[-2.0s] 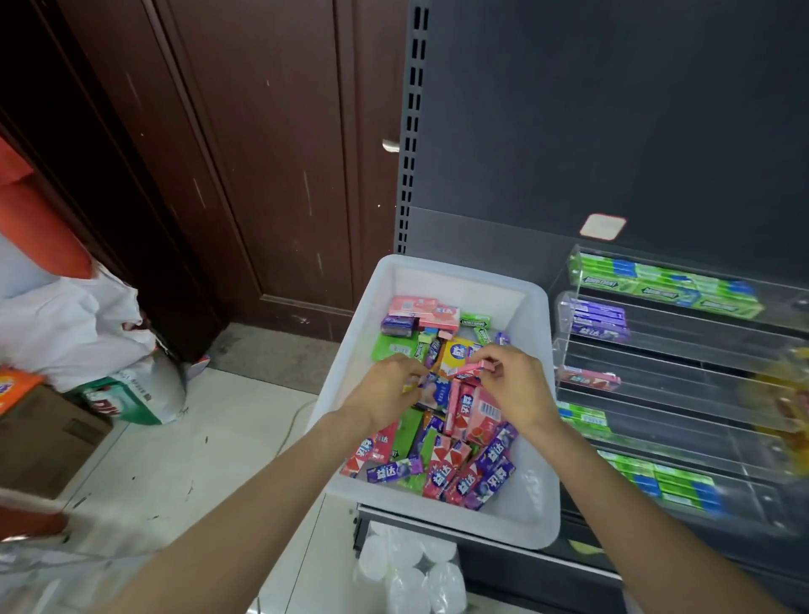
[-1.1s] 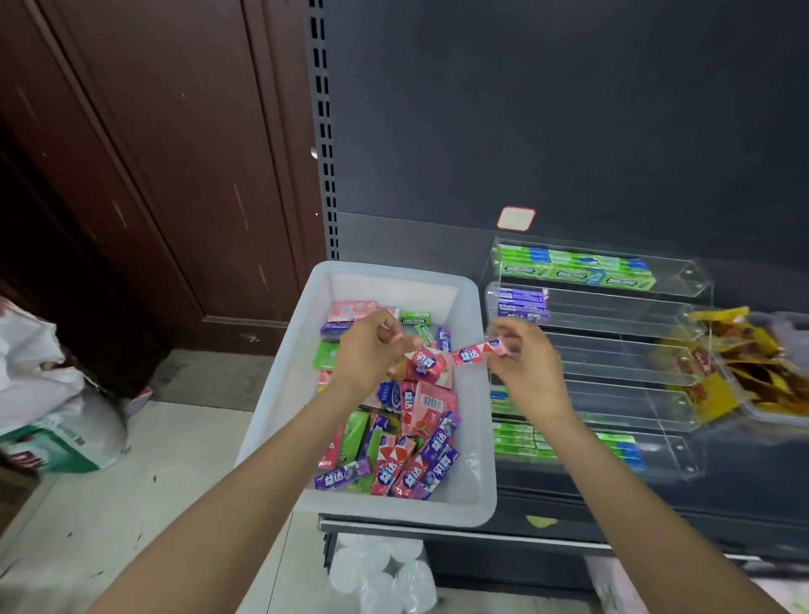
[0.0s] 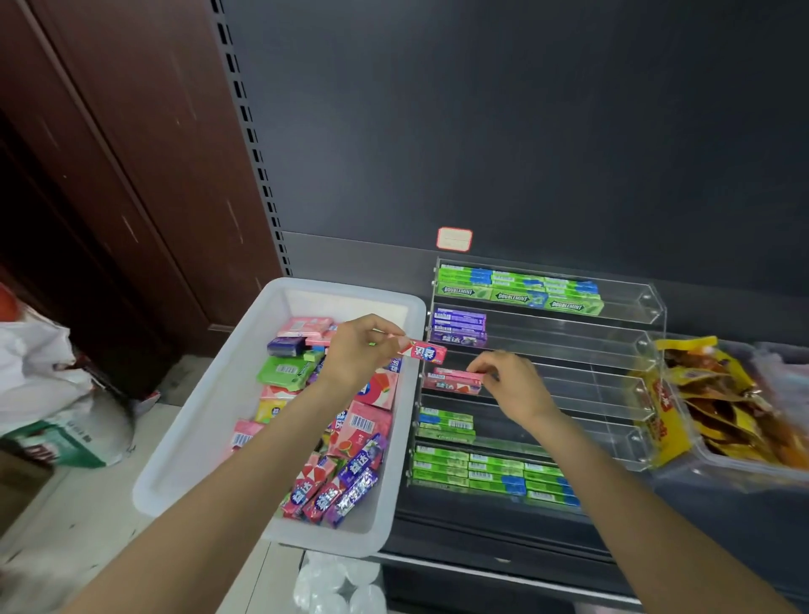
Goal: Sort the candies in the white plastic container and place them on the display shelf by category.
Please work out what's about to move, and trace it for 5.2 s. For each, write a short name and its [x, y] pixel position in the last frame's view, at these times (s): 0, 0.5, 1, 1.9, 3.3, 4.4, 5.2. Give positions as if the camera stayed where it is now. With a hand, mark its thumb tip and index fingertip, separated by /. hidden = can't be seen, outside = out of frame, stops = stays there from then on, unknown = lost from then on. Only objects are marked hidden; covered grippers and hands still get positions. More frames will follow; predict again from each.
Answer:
pink gum stick pack: [423, 351] [423, 348] [437, 342] [465, 365] [453, 366] stops
green Doublemint gum pack: [368, 335] [368, 335] [368, 335] [368, 335] [368, 335] [359, 333] [374, 309]
left hand: [408, 339]/[404, 336] [405, 336]/[403, 333] [417, 330]/[413, 329] [427, 382]/[440, 353] [427, 380]/[442, 352] [316, 350]/[318, 313] [333, 339]/[340, 322]
right hand: [485, 374]/[468, 369] [466, 370]/[454, 360] [454, 352]/[445, 345] [479, 378]/[476, 365] [462, 376]/[465, 352] [364, 341]/[363, 326] [376, 304]/[379, 299]

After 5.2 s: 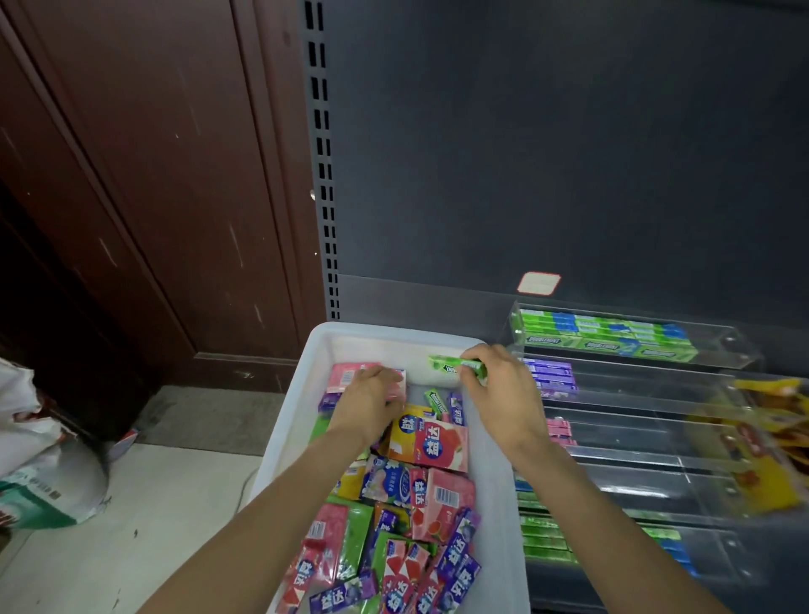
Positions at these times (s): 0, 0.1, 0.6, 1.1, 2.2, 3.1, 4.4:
green Doublemint gum pack: [455, 365] [470, 363] [511, 363] [512, 366] [586, 471] [555, 472] [541, 469]
purple gum stick pack: [455, 406] [455, 406] [456, 404] [460, 393] [591, 476] [579, 469] [651, 366]
left hand: [397, 395]/[399, 372] [418, 392]/[424, 375] [458, 417]/[454, 391] [454, 377]/[454, 371] [566, 448]/[556, 441] [559, 447]/[551, 439] [572, 413]/[568, 369]
right hand: [462, 361]/[461, 354] [478, 361]/[476, 354] [517, 363]/[517, 355] [521, 365]/[518, 358] [604, 477]/[587, 455] [592, 482]/[580, 460] [635, 395]/[652, 339]

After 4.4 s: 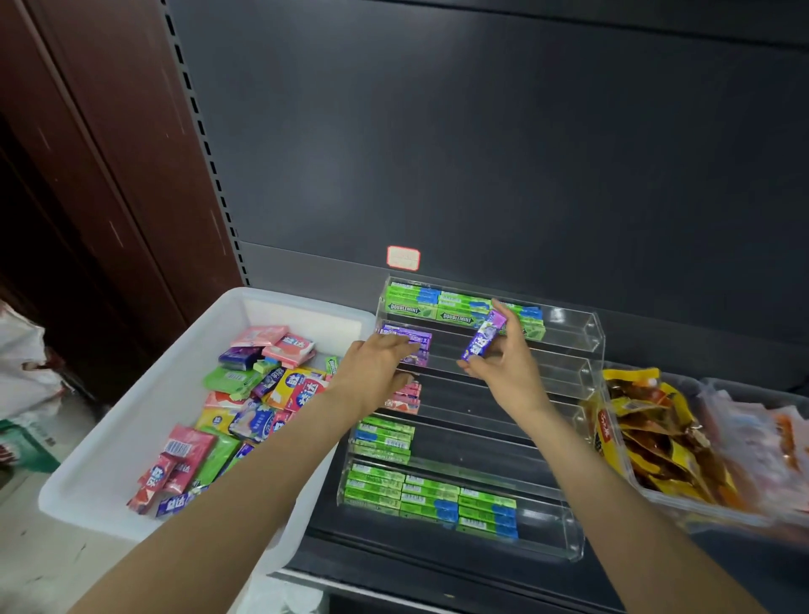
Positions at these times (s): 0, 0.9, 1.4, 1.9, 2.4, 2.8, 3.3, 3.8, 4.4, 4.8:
purple gum stick pack: [484, 334] [452, 362] [440, 359] [457, 365] stops
green Doublemint gum pack: hidden hidden hidden hidden hidden [206, 346] [190, 344] [190, 343] [260, 326] [354, 344]
green Doublemint gum pack: hidden hidden hidden hidden hidden hidden [219, 366] [224, 356] [265, 334] [403, 380]
left hand: [409, 371]/[418, 334] [396, 362]/[419, 336] [378, 356]/[388, 334] [220, 379]/[229, 358] [236, 390]/[240, 383] [189, 341]/[202, 334] [174, 339]/[188, 328] [171, 337]/[186, 326] [231, 318]/[242, 319] [324, 336]/[333, 339]
right hand: [463, 358]/[481, 308] [453, 363]/[445, 350] [428, 356]/[421, 339] [281, 367]/[275, 347] [279, 398]/[287, 378] [251, 376]/[252, 349] [247, 379]/[252, 366] [266, 365]/[265, 351] [318, 357]/[319, 342] [433, 389]/[434, 375]

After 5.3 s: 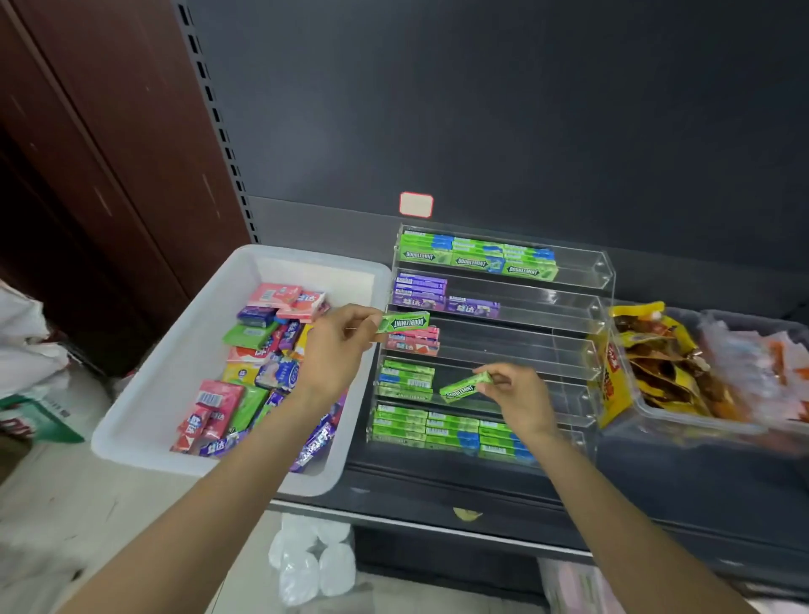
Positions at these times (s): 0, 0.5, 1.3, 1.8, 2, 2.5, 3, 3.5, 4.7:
green Doublemint gum pack: [404, 322] [412, 329] [410, 326] [484, 346] [480, 369] [451, 390] [452, 389] [451, 391] hidden
left hand: [373, 314]/[381, 317] [379, 320]/[389, 323] [379, 321]/[388, 322] [436, 363]/[439, 355] [426, 392]/[435, 361] [416, 407]/[435, 367] [422, 404]/[432, 368] [412, 395]/[424, 365] [292, 344]/[297, 330]
right hand: [479, 384]/[472, 370] [487, 388]/[465, 385] [455, 384]/[444, 374] [482, 347]/[477, 351] [492, 371]/[484, 362] [461, 390]/[456, 382] [452, 402]/[451, 372] [455, 396]/[451, 377] [362, 335]/[354, 322]

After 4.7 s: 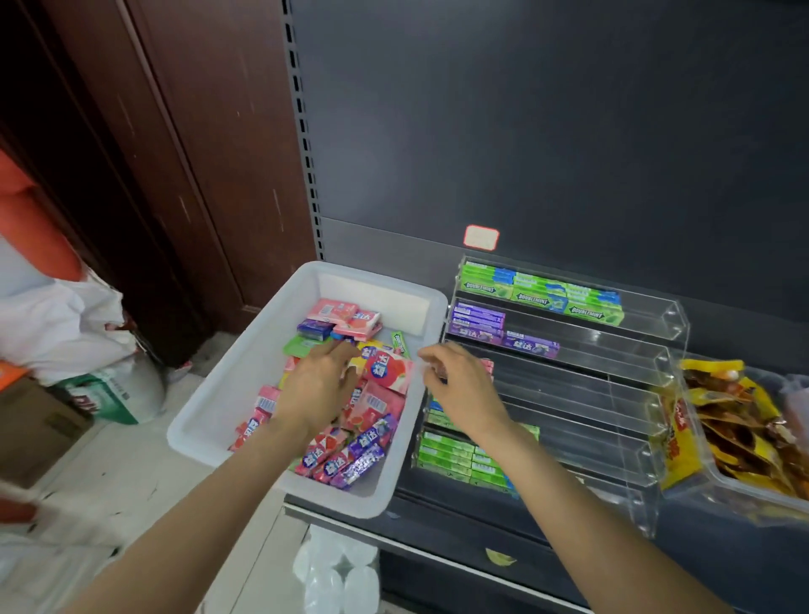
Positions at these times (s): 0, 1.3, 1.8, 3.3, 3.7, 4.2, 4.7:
pink gum stick pack: hidden hidden [332, 349] [351, 308] [445, 305] [493, 314] [484, 312]
purple gum stick pack: hidden [336, 347] hidden [372, 318] [490, 319] [554, 328] [528, 336]
left hand: [354, 364]/[359, 350] [314, 390]/[331, 358] [327, 358]/[331, 354] [350, 325]/[345, 332] [456, 316]/[451, 283] [499, 309]/[490, 287] [491, 306]/[480, 285]
right hand: [422, 363]/[414, 349] [348, 393]/[356, 377] [330, 342]/[338, 335] [383, 322]/[385, 320] [502, 344]/[499, 320] [573, 334]/[559, 317] [544, 334]/[532, 332]

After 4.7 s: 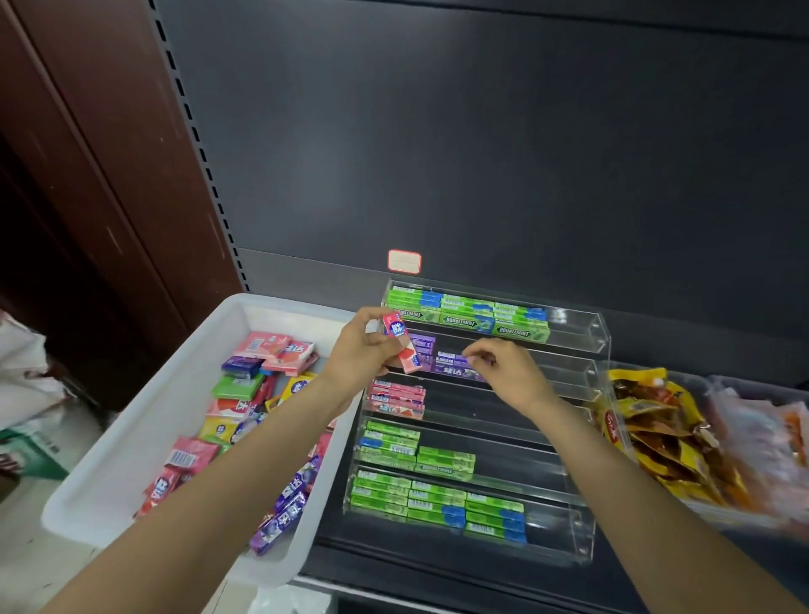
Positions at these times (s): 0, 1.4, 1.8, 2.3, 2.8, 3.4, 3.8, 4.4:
pink gum stick pack: [402, 342] [419, 359] [439, 387] [419, 386] [413, 381] [401, 384] [400, 383] hidden
left hand: [406, 336]/[397, 313] [399, 365]/[401, 341] [376, 419]/[386, 379] [366, 412]/[381, 377] [363, 411]/[382, 377] [364, 412]/[382, 380] [367, 412]/[382, 380] [269, 412]/[276, 384]
right hand: [470, 358]/[460, 355] [430, 372]/[427, 354] [453, 397]/[444, 380] [438, 392]/[429, 375] [433, 414]/[426, 385] [432, 396]/[423, 370] [421, 394]/[420, 376] [325, 396]/[322, 380]

